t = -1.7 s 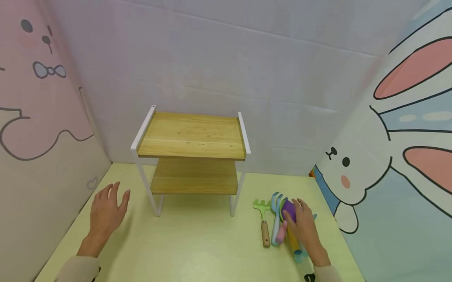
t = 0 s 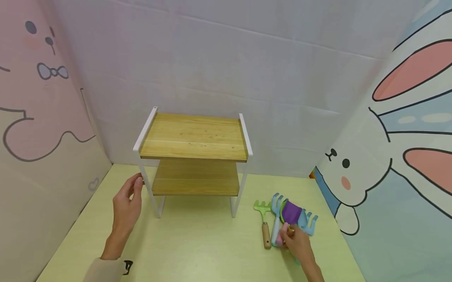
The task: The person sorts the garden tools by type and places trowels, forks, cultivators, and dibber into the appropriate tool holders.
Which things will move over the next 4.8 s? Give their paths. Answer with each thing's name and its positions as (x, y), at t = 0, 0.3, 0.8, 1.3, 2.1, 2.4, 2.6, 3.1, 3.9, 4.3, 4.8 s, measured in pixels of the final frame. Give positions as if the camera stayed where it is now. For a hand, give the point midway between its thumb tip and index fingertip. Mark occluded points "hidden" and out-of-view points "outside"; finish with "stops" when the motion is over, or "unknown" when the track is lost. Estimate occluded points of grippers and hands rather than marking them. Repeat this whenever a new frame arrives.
purple shovel with pink handle: (287, 222) (287, 222) (286, 223) (285, 221) (289, 216) (289, 213) (288, 212) (287, 207) (282, 202) (274, 199) (258, 192)
right hand: (284, 231) (282, 232) (283, 231) (283, 231) (286, 226) (286, 225) (285, 224) (283, 220) (280, 217) (272, 216) (260, 211)

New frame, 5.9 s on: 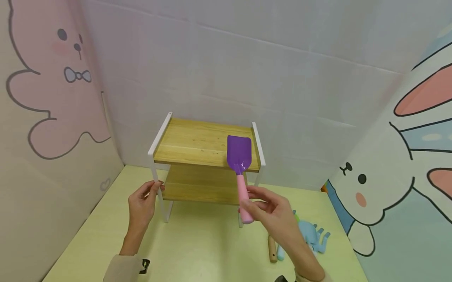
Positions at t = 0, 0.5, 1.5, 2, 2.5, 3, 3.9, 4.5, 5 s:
purple shovel with pink handle: (240, 175) (230, 166) (215, 141) (204, 138) (198, 136) (193, 133) (185, 129) stops
right hand: (244, 195) (233, 184) (215, 154) (203, 148) (196, 146) (189, 141) (177, 138) (185, 137) (191, 142)

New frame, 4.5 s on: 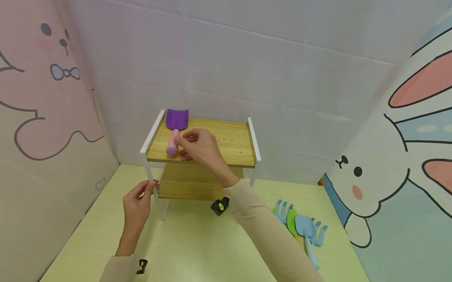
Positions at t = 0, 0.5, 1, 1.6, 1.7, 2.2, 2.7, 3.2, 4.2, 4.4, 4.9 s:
right hand: (176, 139) (182, 143) (188, 151) (201, 166) (204, 168) (217, 178) (232, 187) (245, 197) (263, 217) (265, 220) (268, 225)

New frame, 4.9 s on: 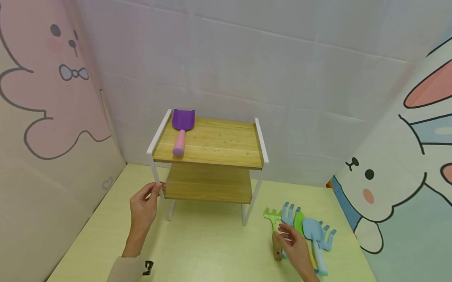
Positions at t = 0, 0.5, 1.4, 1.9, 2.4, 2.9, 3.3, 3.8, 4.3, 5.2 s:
green rake with wooden handle: (275, 233) (275, 233) (272, 233) (270, 235) (270, 237) (271, 240) (273, 240) (272, 239) (271, 236) (256, 232)
right hand: (275, 228) (276, 235) (272, 242) (270, 245) (269, 247) (270, 249) (272, 249) (270, 249) (268, 246) (255, 243)

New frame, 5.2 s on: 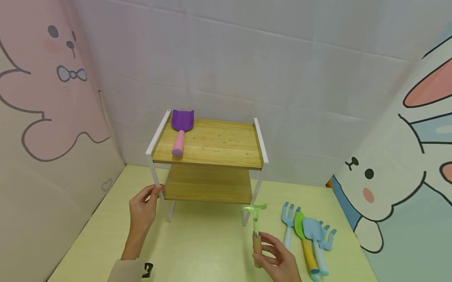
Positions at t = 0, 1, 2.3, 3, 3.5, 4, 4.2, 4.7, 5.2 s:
green rake with wooden handle: (256, 233) (238, 219) (218, 196) (209, 187) (201, 182) (196, 179) (194, 177) (189, 177) (189, 175)
right hand: (255, 243) (237, 230) (216, 207) (207, 197) (199, 190) (193, 187) (191, 186) (185, 185) (185, 182)

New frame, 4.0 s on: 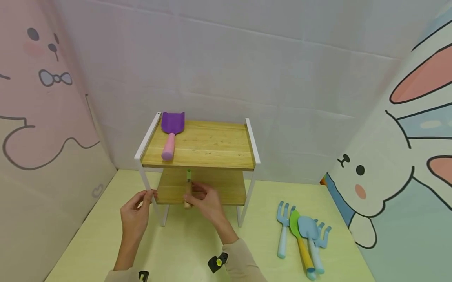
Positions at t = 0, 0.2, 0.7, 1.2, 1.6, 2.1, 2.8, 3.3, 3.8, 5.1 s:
green rake with wooden handle: (189, 182) (187, 180) (182, 180) stops
right hand: (186, 190) (183, 189) (178, 188) (178, 185) (176, 185) (177, 185) (184, 188) (188, 192) (193, 198) (217, 211)

